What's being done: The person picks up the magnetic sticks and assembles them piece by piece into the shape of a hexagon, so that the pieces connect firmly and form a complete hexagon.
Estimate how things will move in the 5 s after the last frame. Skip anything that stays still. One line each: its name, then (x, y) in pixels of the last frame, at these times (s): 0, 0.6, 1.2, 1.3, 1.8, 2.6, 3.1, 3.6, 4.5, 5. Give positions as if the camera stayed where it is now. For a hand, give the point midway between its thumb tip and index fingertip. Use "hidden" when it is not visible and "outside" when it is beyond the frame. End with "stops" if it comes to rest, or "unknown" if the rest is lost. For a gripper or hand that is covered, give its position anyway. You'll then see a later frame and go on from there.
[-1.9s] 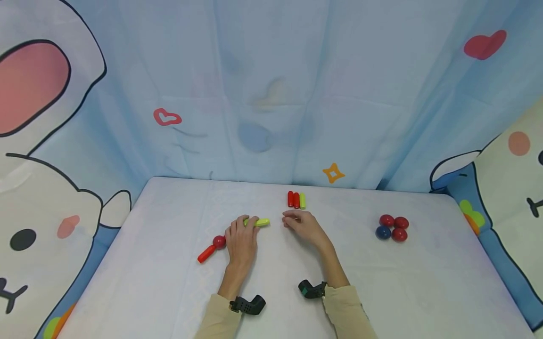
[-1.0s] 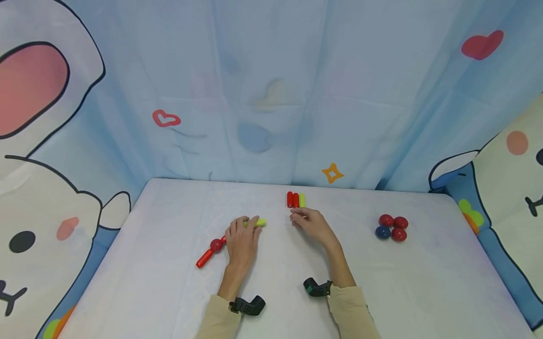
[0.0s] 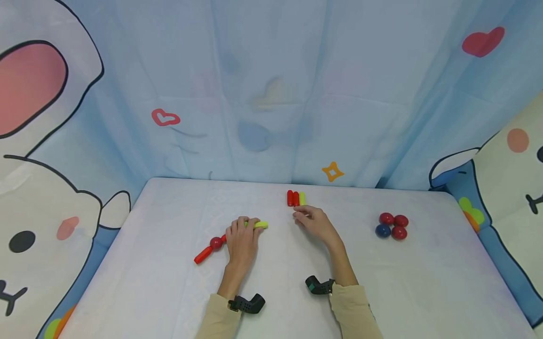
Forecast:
red magnetic ball: (400, 220) (400, 220) (400, 221) (400, 221) (400, 221) (418, 209) (398, 200) (372, 195) (301, 220) (288, 230)
red magnetic ball: (399, 233) (399, 233) (399, 233) (399, 233) (399, 233) (408, 230) (419, 233) (432, 236) stops
left hand: (277, 222) (276, 222) (276, 222) (276, 222) (276, 223) (278, 224) (278, 224) (280, 225) (286, 226) (287, 227)
right hand: (309, 211) (313, 210) (392, 204) (402, 206) (411, 214) (434, 203) (414, 194) (388, 190) (315, 215) (302, 227)

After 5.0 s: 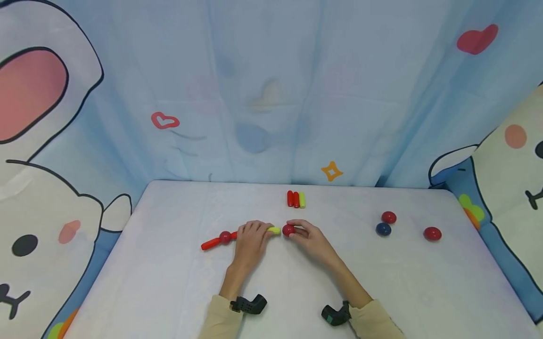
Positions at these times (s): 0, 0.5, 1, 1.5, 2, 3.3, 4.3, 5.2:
chain of magnetic sticks and balls: (235, 235) (238, 234) (232, 236) (229, 235) (227, 241) (219, 231) stops
red magnetic ball: (288, 230) (288, 231) (280, 229) (273, 225) (268, 219) (264, 229) stops
left hand: (288, 228) (291, 230) (286, 227) (281, 225) (278, 218) (276, 225) (280, 223) (285, 224)
right hand: (303, 226) (302, 228) (310, 222) (319, 218) (321, 216) stops

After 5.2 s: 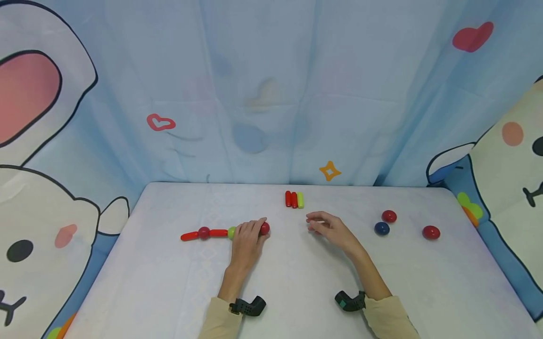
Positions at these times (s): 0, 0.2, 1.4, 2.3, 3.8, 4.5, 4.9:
yellow-green magnetic stick: (300, 200) (300, 200) (301, 198) (305, 205) (281, 219) (273, 219) (270, 218)
right hand: (322, 218) (322, 218) (314, 206) (323, 207) (299, 216) (300, 215) (313, 208)

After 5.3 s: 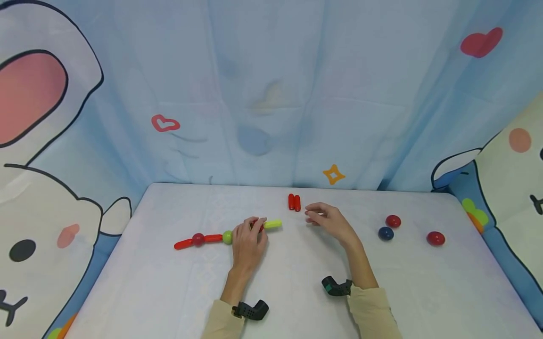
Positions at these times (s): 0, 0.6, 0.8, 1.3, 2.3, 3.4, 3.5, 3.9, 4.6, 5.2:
chain of magnetic sticks and balls: (214, 238) (213, 238) (213, 239) (210, 241) (210, 240) (214, 240) (214, 241) (214, 240) (211, 241) (200, 241)
blue magnetic ball: (386, 234) (386, 234) (386, 234) (386, 234) (376, 231) (294, 225) (293, 225) (290, 228) (287, 231) (276, 231)
left hand: (279, 223) (281, 226) (283, 227) (283, 229) (285, 228) (288, 226) (288, 226) (290, 227) (293, 231) (283, 227)
right hand: (320, 209) (329, 208) (340, 211) (381, 209) (379, 229) (308, 222) (308, 223) (304, 226) (302, 229) (320, 217)

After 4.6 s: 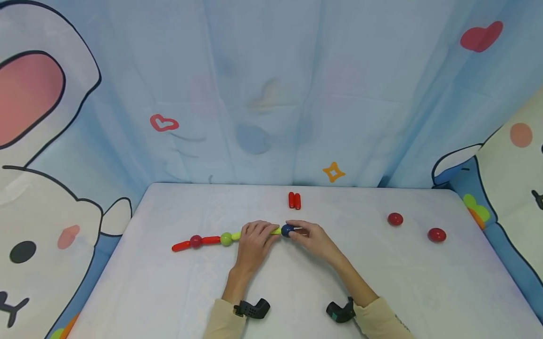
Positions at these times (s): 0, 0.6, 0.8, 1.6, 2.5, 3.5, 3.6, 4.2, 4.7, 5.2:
chain of magnetic sticks and balls: (211, 240) (201, 241) stops
blue magnetic ball: (288, 230) (276, 229) (276, 229) stops
yellow-green magnetic stick: (275, 232) (267, 230) (267, 230) (260, 229) (259, 229) (259, 228) (259, 228) hidden hidden hidden
red magnetic stick: (298, 201) (298, 201) (298, 201) (298, 201) (298, 201) (303, 203) (304, 203) (305, 208) (293, 222) (287, 227)
right hand: (303, 227) (321, 215) (332, 209) (403, 199) (351, 205) (317, 207) (319, 208) (319, 208) (310, 220) (305, 224)

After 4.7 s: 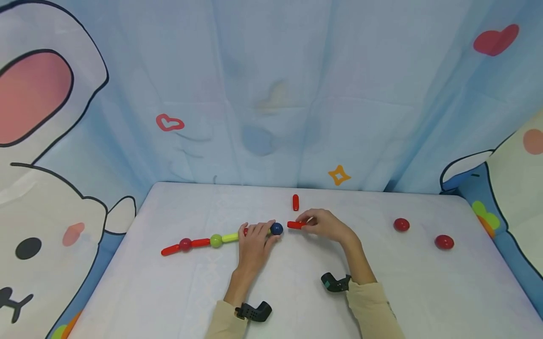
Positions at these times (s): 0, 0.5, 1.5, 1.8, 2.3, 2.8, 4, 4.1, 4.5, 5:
chain of magnetic sticks and balls: (201, 243) (201, 243) (189, 245) (189, 246) (188, 245) (187, 246) (188, 245) (189, 245) (191, 245) (194, 243)
red magnetic ball: (246, 233) (247, 232) (235, 234) (233, 235) (233, 235) (233, 235) (234, 235) (233, 235) (236, 234) (239, 234)
red magnetic ball: (401, 225) (401, 225) (401, 225) (401, 225) (401, 225) (401, 225) (344, 206) (335, 211) (303, 235) (302, 237)
blue magnetic ball: (277, 229) (276, 228) (265, 227) (264, 227) (263, 227) (263, 227) (263, 227) (263, 227) (265, 227) (269, 228)
red magnetic stick: (296, 225) (291, 229) (280, 231) (280, 231) (280, 232) (279, 232) (280, 231) (280, 231) (282, 231) (287, 234)
right hand: (314, 224) (309, 228) (332, 214) (350, 206) (399, 211) (407, 219) (354, 205) (345, 209) (314, 233) (313, 234)

